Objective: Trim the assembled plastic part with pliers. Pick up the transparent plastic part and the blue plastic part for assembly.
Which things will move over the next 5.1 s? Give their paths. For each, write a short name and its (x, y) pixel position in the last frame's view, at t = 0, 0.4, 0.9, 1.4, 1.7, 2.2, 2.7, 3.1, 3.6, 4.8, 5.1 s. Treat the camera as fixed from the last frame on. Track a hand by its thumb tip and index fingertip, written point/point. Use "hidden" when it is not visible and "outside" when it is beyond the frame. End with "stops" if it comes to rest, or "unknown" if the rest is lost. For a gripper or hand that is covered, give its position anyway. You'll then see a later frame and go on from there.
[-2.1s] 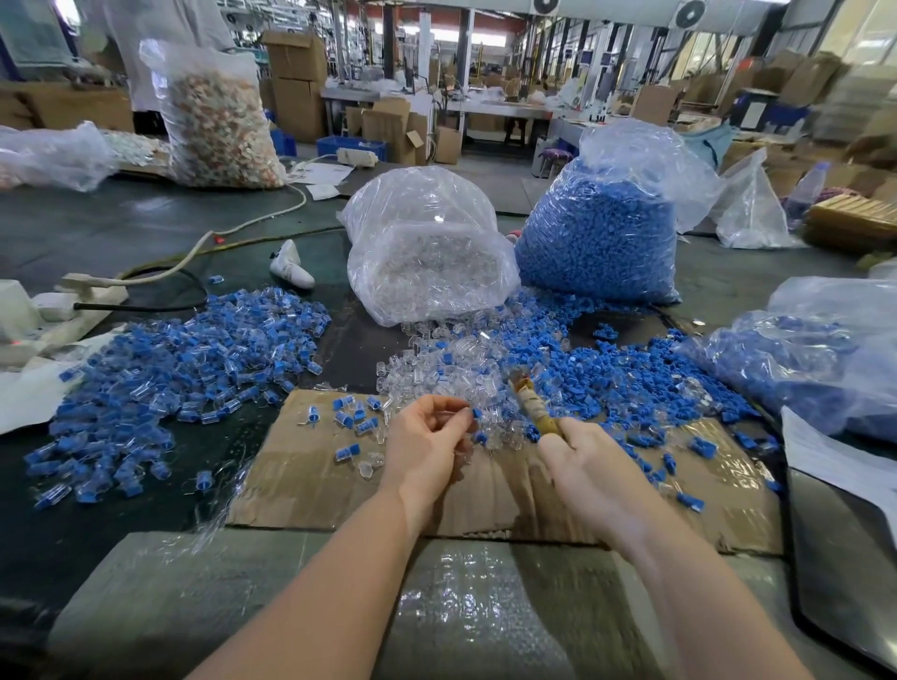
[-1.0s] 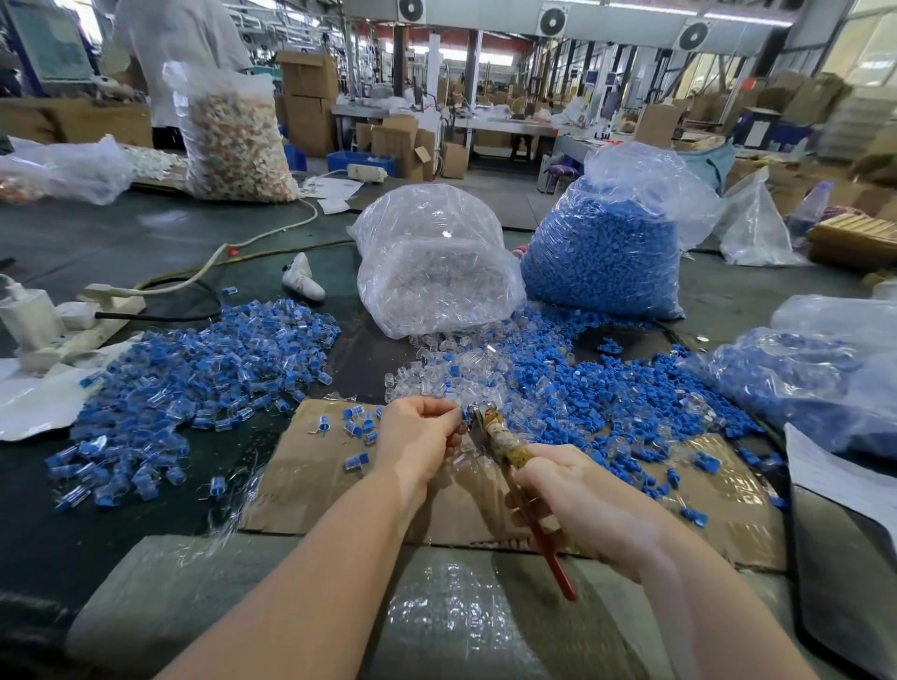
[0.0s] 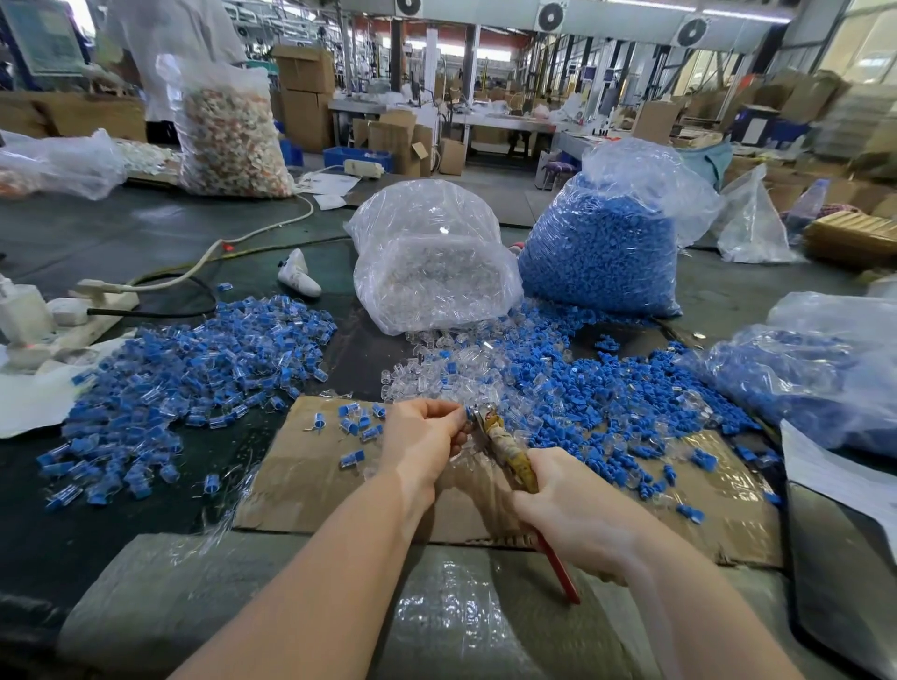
red and yellow handled pliers: (517, 467) (515, 468) (577, 435) (579, 439) (603, 452) stops
assembled blue and clear plastic part: (468, 416) (467, 417) (377, 410) (372, 407) hidden hidden hidden hidden hidden hidden hidden
left hand: (460, 416)/(464, 411) (458, 414)/(463, 411) (363, 388)/(371, 387) (373, 400)/(374, 388) (444, 419)/(448, 406) (479, 444)/(485, 431) (490, 453)/(494, 429) (462, 437)/(469, 431) (455, 441)/(458, 423) (486, 446)/(481, 418) (485, 447)/(485, 427)
right hand: (498, 485)/(509, 494) (469, 476)/(490, 499) (547, 442)/(599, 405) (557, 439)/(608, 409) (554, 439)/(590, 406) (532, 438)/(522, 430) (492, 428)/(488, 426) (499, 425)/(493, 419) (485, 429)/(484, 429) (499, 446)/(493, 435) (497, 441)/(489, 435)

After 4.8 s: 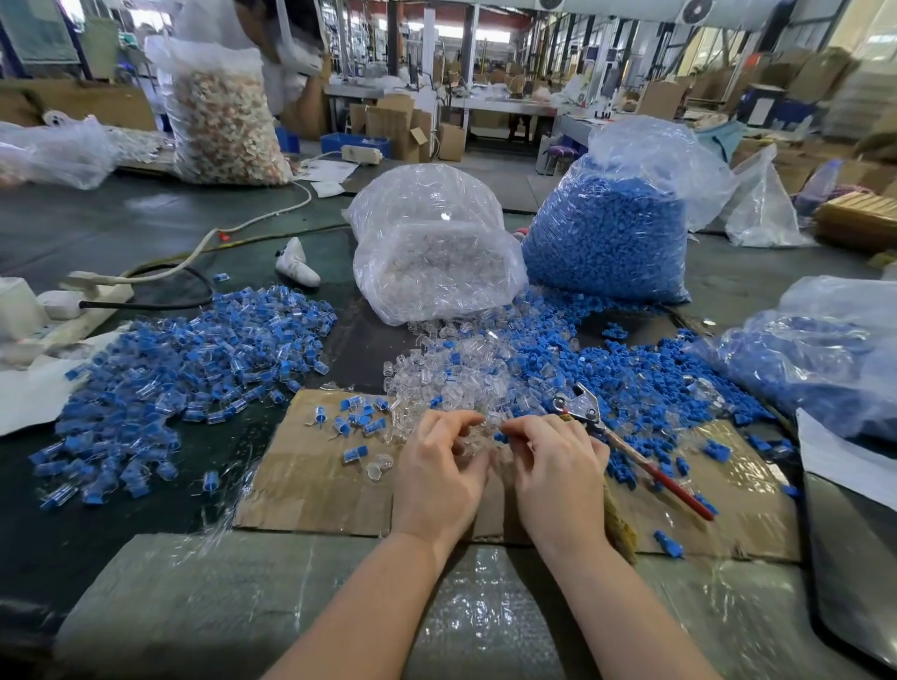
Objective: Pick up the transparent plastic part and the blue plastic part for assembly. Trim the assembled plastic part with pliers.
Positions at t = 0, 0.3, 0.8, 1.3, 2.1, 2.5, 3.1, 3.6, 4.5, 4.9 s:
red and yellow handled pliers: (618, 446) (618, 446) (618, 446) (618, 446) (618, 446) (618, 446) (618, 446) (618, 446) (594, 440) (571, 420)
left hand: (493, 440)/(488, 412) (493, 441)/(492, 420) (504, 449)/(500, 425) (515, 454)/(512, 440) (492, 451)/(491, 447) (486, 440)/(499, 432) (490, 449)/(501, 442) (491, 445)/(501, 436) (490, 444)/(496, 435) (482, 426)/(484, 418)
right hand: (507, 439)/(501, 428) (505, 435)/(497, 428) (523, 440)/(514, 430) (525, 444)/(517, 438) (510, 446)/(510, 450) (514, 443)/(513, 447) (500, 452)/(507, 466) (494, 459)/(494, 438) (577, 456)/(625, 439) (563, 423)/(583, 442)

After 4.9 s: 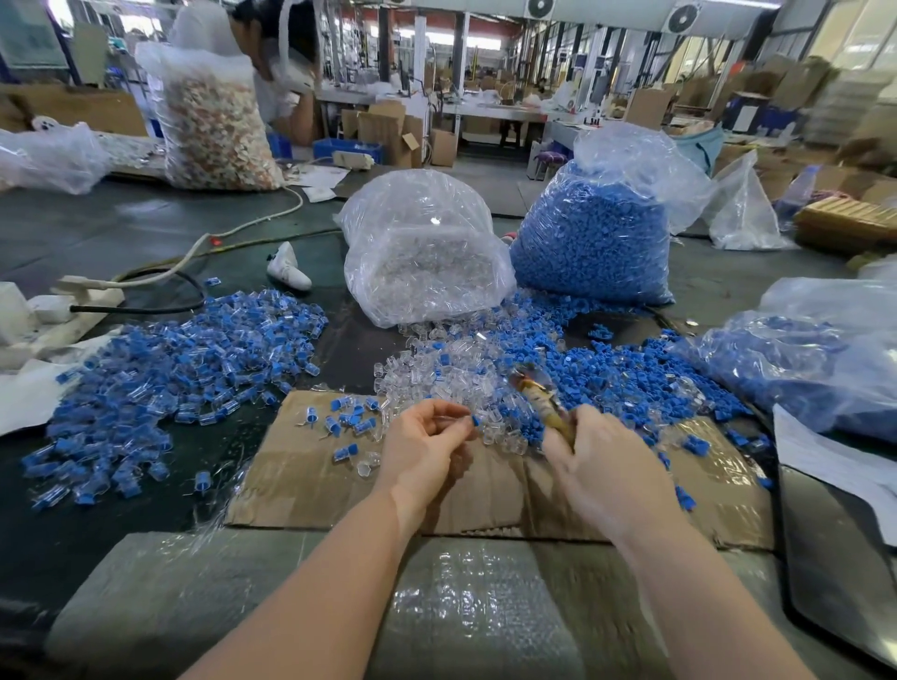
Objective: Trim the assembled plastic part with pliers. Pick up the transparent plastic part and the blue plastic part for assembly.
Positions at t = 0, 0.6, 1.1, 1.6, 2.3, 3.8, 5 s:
red and yellow handled pliers: (552, 415) (518, 454) (521, 451) (521, 456) (572, 426) (592, 436) (592, 436)
small blue plastic part: (475, 419) (463, 403) (464, 402) (465, 406) (401, 410) hidden hidden
small transparent plastic part: (469, 418) (457, 403) (458, 402) (460, 406) hidden hidden hidden
left hand: (469, 423)/(471, 415) (453, 407)/(454, 399) (453, 404)/(456, 396) (455, 409)/(458, 401) (393, 391)/(400, 389) (469, 442)/(474, 433) (462, 434)/(475, 420)
right hand: (546, 418)/(566, 437) (523, 487)/(521, 483) (519, 482)/(514, 475) (514, 472)/(513, 479) (540, 431)/(589, 391) (535, 428)/(524, 426) (503, 443)/(496, 432)

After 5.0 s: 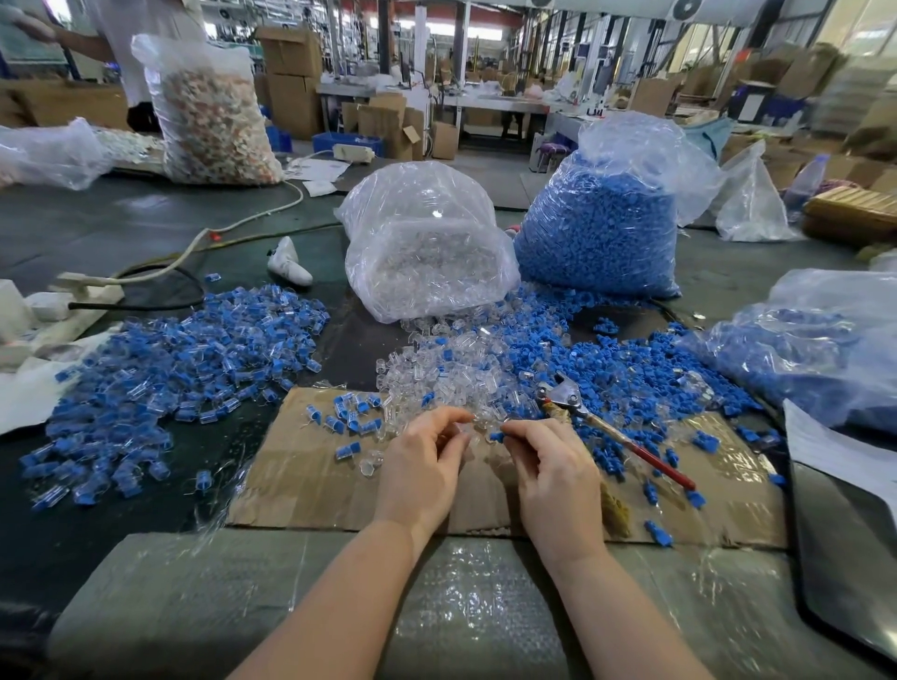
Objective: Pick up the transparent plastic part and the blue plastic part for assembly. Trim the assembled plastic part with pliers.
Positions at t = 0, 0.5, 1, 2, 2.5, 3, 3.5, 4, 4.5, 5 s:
red and yellow handled pliers: (600, 433) (600, 433) (600, 433) (581, 436) (559, 415) (532, 449) (526, 450) (528, 455) (540, 442) (585, 426)
small blue plastic part: (496, 436) (487, 442) (489, 445) (487, 443) (479, 412) (464, 396) (463, 397) (467, 400) (466, 405) (483, 448)
small transparent plastic part: (468, 428) (479, 439) (482, 442) (481, 440) (473, 411) (458, 396) (459, 397) (462, 400) (461, 403) hidden
left hand: (467, 431)/(480, 417) (480, 440)/(489, 430) (481, 443)/(492, 434) (481, 442)/(484, 435) (472, 415)/(474, 407) (459, 400)/(460, 394) (455, 399)/(458, 393) (461, 403)/(462, 398) (458, 407)/(461, 400) (482, 434)/(488, 418)
right hand: (509, 441)/(502, 430) (492, 447)/(492, 443) (486, 450)/(489, 437) (565, 446)/(622, 407) (550, 417)/(561, 434) (527, 482)/(523, 477) (531, 483)/(517, 475) (529, 477)/(523, 482) (541, 480)/(527, 473) (562, 432)/(608, 391)

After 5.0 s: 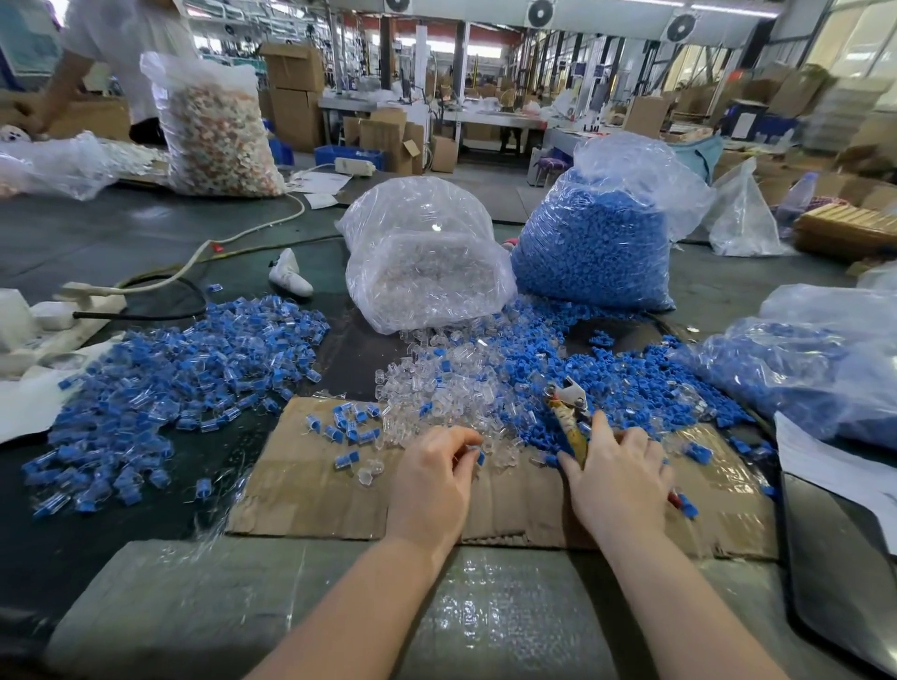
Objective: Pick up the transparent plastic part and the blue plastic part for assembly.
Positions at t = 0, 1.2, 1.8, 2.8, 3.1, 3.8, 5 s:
red and yellow handled pliers: (579, 436) (566, 412) stops
small blue plastic part: (479, 457) (376, 412) hidden hidden hidden hidden hidden
left hand: (478, 443)/(484, 428) (368, 403)/(370, 394) (519, 453)/(519, 426) (491, 449)/(497, 432) (493, 448)/(496, 432) (495, 452)/(496, 432) (492, 444)/(494, 439)
right hand: (556, 442)/(602, 402) (539, 458)/(537, 436) (546, 470)/(541, 459) (546, 462)/(539, 452) (545, 459)/(540, 461) (539, 441)/(529, 439) (506, 458)/(513, 464)

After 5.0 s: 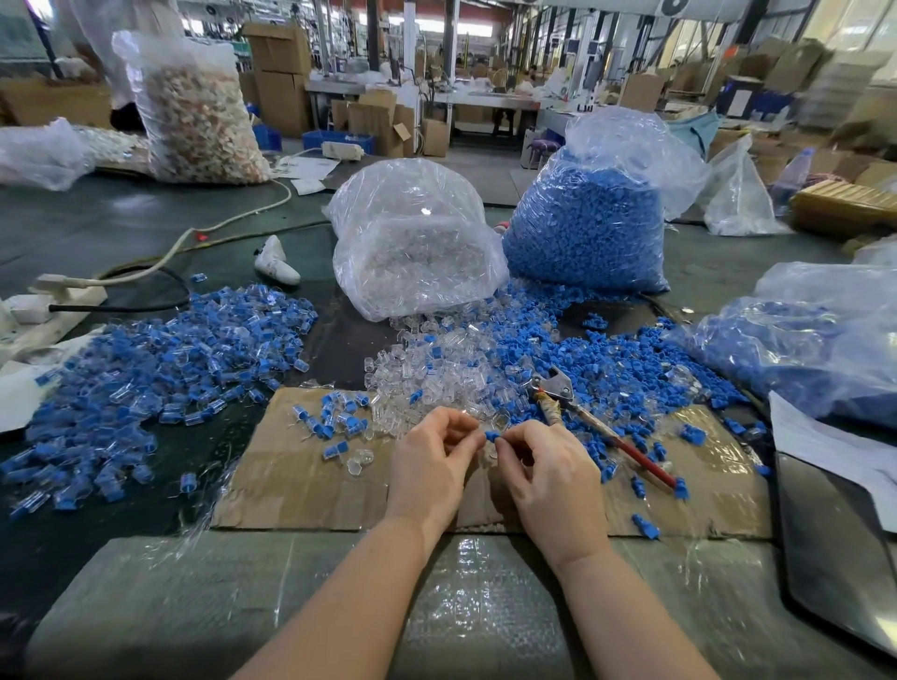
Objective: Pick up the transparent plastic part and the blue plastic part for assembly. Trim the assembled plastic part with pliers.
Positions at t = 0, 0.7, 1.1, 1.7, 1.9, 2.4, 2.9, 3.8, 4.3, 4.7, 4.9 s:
red and yellow handled pliers: (589, 428) (589, 428) (589, 428) (589, 428) (589, 428) (570, 425) (534, 421) (517, 439) (518, 446) stops
small blue plastic part: (492, 435) (493, 433) (491, 438) (492, 439) (492, 440) (489, 428) (469, 380) (455, 386) (457, 394) stops
small transparent plastic part: (482, 433) (485, 434) (484, 436) (486, 435) (486, 435) (483, 425) (464, 380) (449, 386) (453, 394) stops
left hand: (484, 431)/(485, 426) (483, 432)/(492, 429) (483, 432)/(491, 429) (487, 434)/(492, 430) (488, 433)/(489, 429) (484, 425)/(483, 420) (463, 383)/(463, 378) (445, 389)/(447, 386) stops
right hand: (498, 445)/(505, 451) (494, 443)/(501, 449) (492, 448)/(493, 430) (491, 451)/(492, 435) (515, 427)/(522, 412) (554, 437)/(601, 413) (528, 444)/(534, 449) (526, 471)/(512, 460) (521, 473)/(519, 474) (529, 483)/(519, 481) (529, 483)/(518, 474)

